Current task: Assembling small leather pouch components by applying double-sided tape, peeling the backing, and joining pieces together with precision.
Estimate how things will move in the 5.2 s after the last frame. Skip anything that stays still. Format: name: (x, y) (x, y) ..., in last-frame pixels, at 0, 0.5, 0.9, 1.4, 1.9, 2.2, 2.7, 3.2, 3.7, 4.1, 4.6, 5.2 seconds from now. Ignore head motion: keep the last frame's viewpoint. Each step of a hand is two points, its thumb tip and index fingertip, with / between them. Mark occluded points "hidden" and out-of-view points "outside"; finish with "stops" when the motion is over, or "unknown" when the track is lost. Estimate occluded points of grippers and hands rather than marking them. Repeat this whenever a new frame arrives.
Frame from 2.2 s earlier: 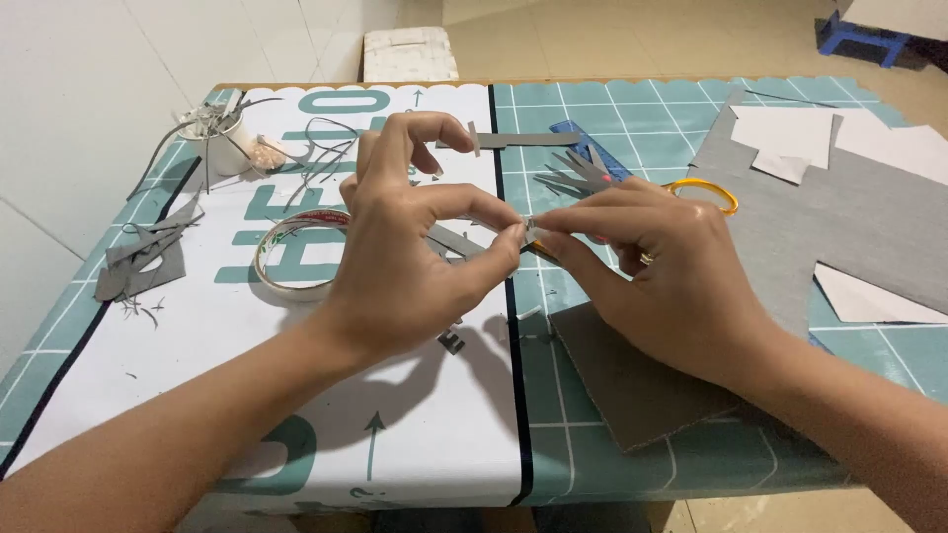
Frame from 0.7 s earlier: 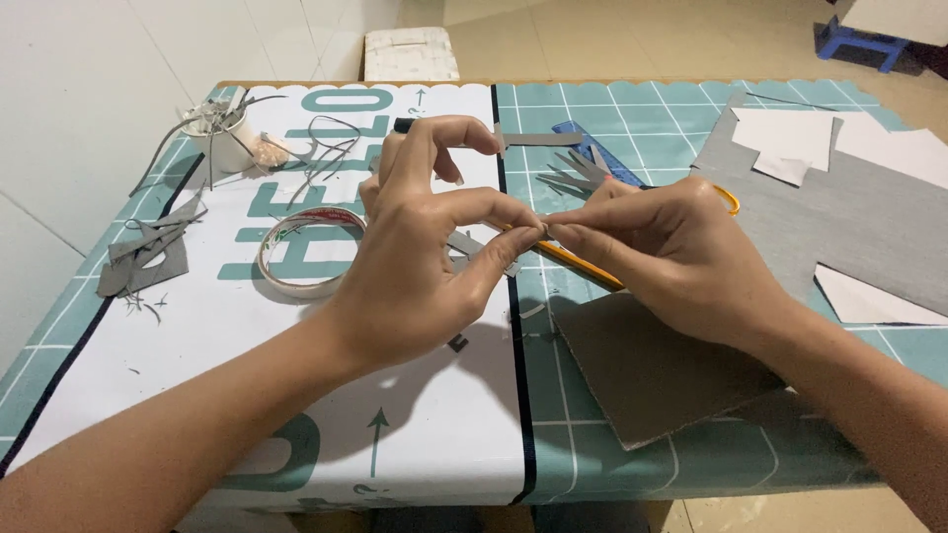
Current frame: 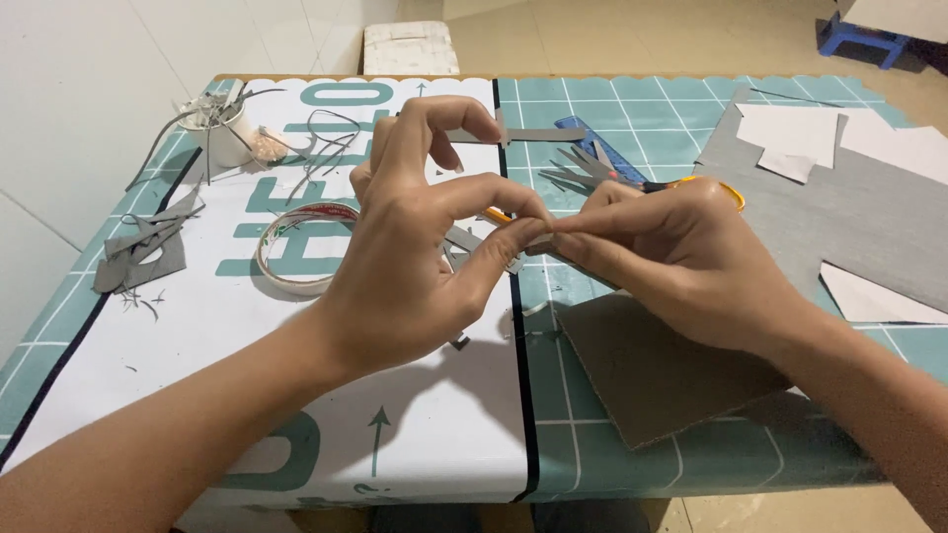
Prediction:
small grey U-shaped letter cutout: (547, 232) (547, 223) (546, 222) (550, 235) (551, 235) (549, 237) (549, 236) (547, 239) (545, 231) (543, 238) (544, 210) (545, 212)
tiny strip of double-sided tape: (502, 129) (489, 141) (493, 154) (506, 145) (507, 152) (507, 154) hidden hidden hidden hidden hidden (490, 143)
left hand: (543, 232)/(542, 226) (541, 229)/(533, 219) (540, 228)/(527, 230) (547, 241)/(538, 233) (544, 241)/(535, 235) (543, 243)/(535, 237) (544, 239)/(536, 238) (542, 244)/(533, 244) (532, 239)/(527, 237) (540, 243)/(528, 246) (517, 204)/(542, 198) (531, 220)/(533, 210)
right hand: (562, 247)/(529, 227) (560, 222)/(535, 222) (562, 226)/(535, 230) (566, 239)/(532, 233) (566, 238)/(533, 238) (563, 238)/(530, 236) (565, 238)/(531, 238) (554, 233)/(529, 238) (560, 220)/(528, 224) (553, 233)/(529, 235) (565, 207)/(544, 213) (569, 202)/(550, 208)

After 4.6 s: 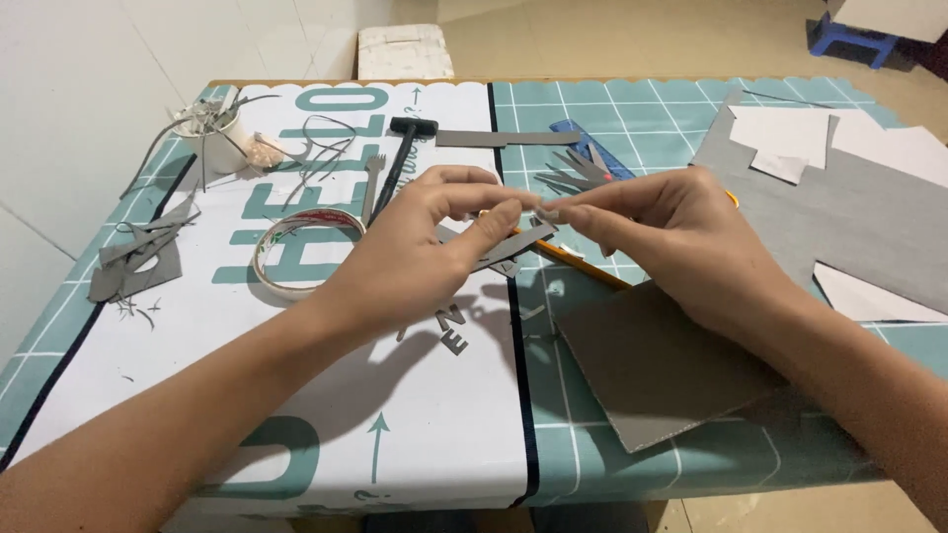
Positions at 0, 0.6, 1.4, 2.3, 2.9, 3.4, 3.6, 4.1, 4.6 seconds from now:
small grey U-shaped letter cutout: (544, 213) (545, 215) (530, 247) (553, 206) (556, 215) (556, 208) (554, 209) (566, 214) (566, 213)
tiny strip of double-sided tape: hidden (489, 147) hidden hidden (500, 151) (509, 141) hidden hidden hidden
left hand: (517, 208)/(541, 201) (531, 223)/(533, 213) (524, 255)/(520, 263) (523, 225)/(531, 199) (521, 236)/(547, 211) (521, 253)/(552, 194) (518, 254)/(552, 198) (501, 246)/(560, 199) (480, 239)/(562, 192)
right hand: (564, 209)/(543, 216) (568, 205)/(549, 210) (544, 255)/(526, 251) (576, 199)/(558, 208) (577, 203)/(560, 218) (570, 203)/(552, 215) (570, 212)/(545, 215) (586, 222)/(550, 212) (578, 209)/(560, 216)

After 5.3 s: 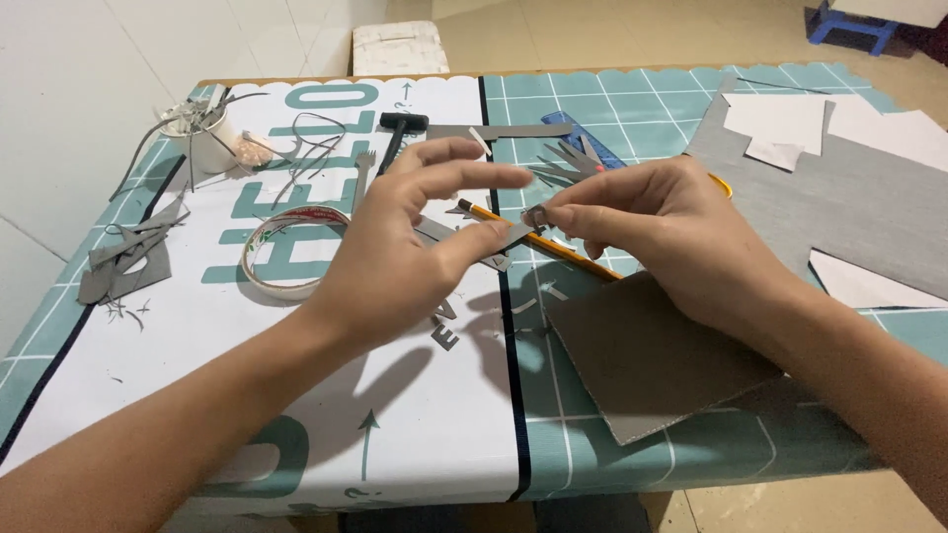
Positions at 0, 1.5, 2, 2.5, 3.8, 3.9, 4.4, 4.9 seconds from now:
small grey U-shaped letter cutout: (536, 218) (523, 226) (517, 250) (529, 227) (540, 208) (543, 207) (536, 212) (529, 200)
tiny strip of double-sided tape: (480, 142) hidden hidden (483, 134) (475, 116) (481, 119) (473, 118) (465, 144)
left hand: (509, 224)/(529, 179) (506, 223)/(507, 224) (510, 267)/(514, 275) (524, 226)/(528, 197) (544, 218)/(535, 188) (541, 217)/(536, 200) (554, 224)/(528, 213) (516, 206)/(509, 206)
right hand: (551, 215)/(539, 226) (546, 219)/(524, 203) (526, 264)/(510, 259) (542, 213)/(527, 217) (552, 198)/(548, 205) (549, 204)/(547, 215) (545, 221)/(534, 224) (561, 189)/(531, 203)

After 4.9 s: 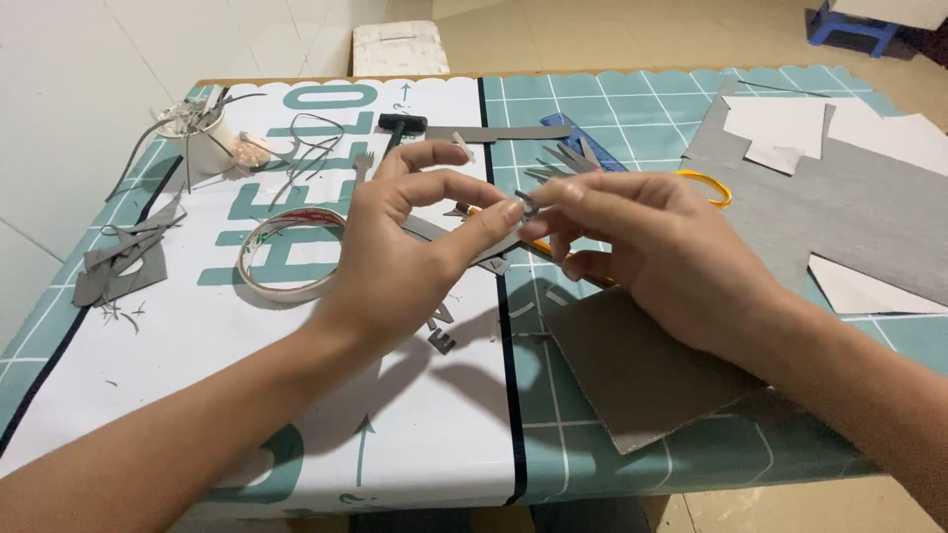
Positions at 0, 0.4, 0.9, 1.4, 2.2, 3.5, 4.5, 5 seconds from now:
small grey U-shaped letter cutout: (527, 204) (535, 214) (542, 209) (539, 232) (540, 230) (543, 209) (531, 233) (538, 247)
tiny strip of double-sided tape: (464, 148) (470, 150) (478, 152) (495, 133) hidden hidden hidden hidden
left hand: (514, 210)/(507, 210) (524, 223)/(521, 212) (531, 236)/(517, 200) (543, 232)/(532, 221) (545, 224)/(521, 246) (535, 228)/(526, 208) (530, 225)/(523, 227) (542, 215)/(524, 221)
right hand: (559, 193)/(529, 207) (549, 213)/(537, 235) (556, 204)/(547, 234) (545, 220)/(536, 248) (543, 228)/(548, 253) (562, 204)/(561, 236) (568, 177)/(522, 230) (552, 242)/(545, 263)

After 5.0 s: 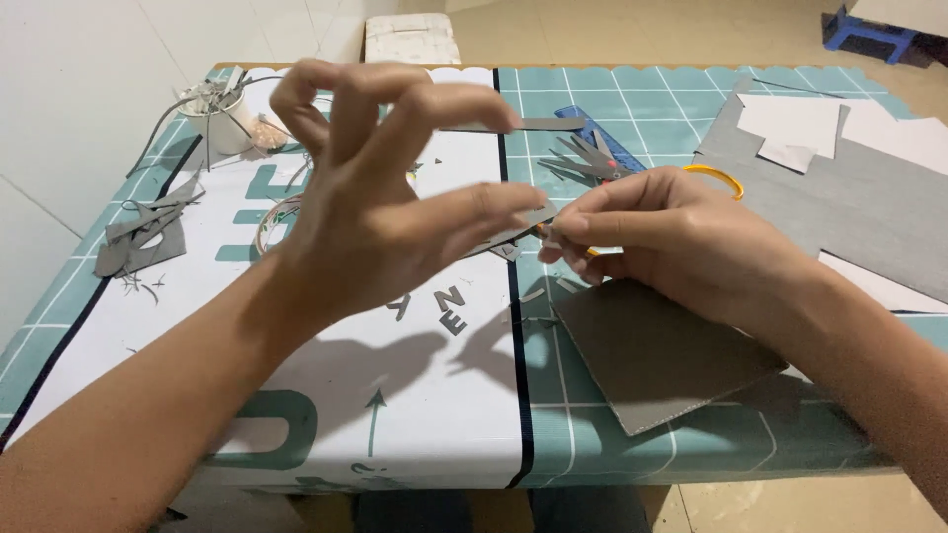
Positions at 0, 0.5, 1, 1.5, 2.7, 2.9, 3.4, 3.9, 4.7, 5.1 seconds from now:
small grey U-shaped letter cutout: (548, 232) (526, 202) (526, 200) (624, 295) (634, 340) (634, 341) (629, 346) (628, 347) (635, 343) (591, 204)
left hand: (555, 198)/(538, 202) (509, 195)/(504, 196) (508, 197)/(506, 201) (624, 276)/(606, 292) (623, 320)/(619, 342) (622, 322)/(618, 354) (621, 322)/(622, 355) (621, 299)/(623, 349) (625, 334)/(629, 347) (581, 207)/(572, 200)
right hand: (562, 228)/(555, 249) (569, 177)/(523, 208) (558, 198)/(540, 193) (616, 143)/(610, 144) (582, 203)/(558, 181) (580, 204)/(557, 183) (581, 208)/(553, 184) (580, 209)/(554, 185) (576, 216)/(554, 186) (606, 146)/(584, 159)

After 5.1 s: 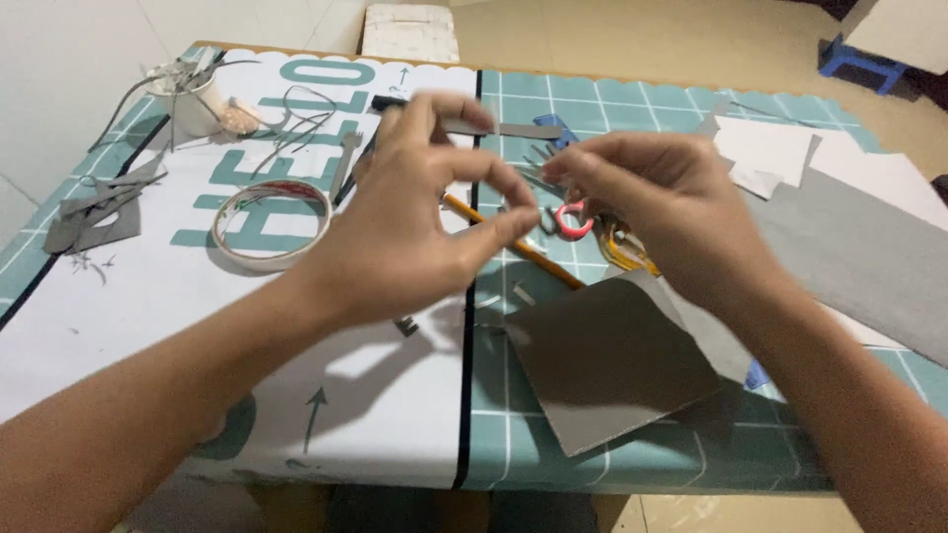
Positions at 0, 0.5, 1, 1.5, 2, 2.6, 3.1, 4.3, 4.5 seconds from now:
small grey U-shaped letter cutout: (545, 221) (532, 209) (534, 204) (533, 215) (537, 217) (538, 215) (545, 206) (528, 180) (528, 185)
tiny strip of double-sided tape: hidden hidden hidden hidden (502, 108) (502, 113) (506, 105) (480, 127) (476, 130)
left hand: (535, 222)/(528, 214) (521, 211)/(513, 208) (523, 203)/(513, 207) (522, 213)/(513, 213) (523, 214)/(518, 211) (519, 219)/(516, 211) (524, 214)/(518, 207) (517, 182)/(509, 185) (517, 181)/(517, 185)
right hand: (569, 162)/(548, 173) (562, 183)/(538, 202) (553, 198)/(516, 216) (548, 210)/(531, 227) (554, 224)/(556, 210) (543, 232)/(533, 224) (551, 225)/(537, 215) (544, 211)/(530, 187) (550, 219)/(542, 186)

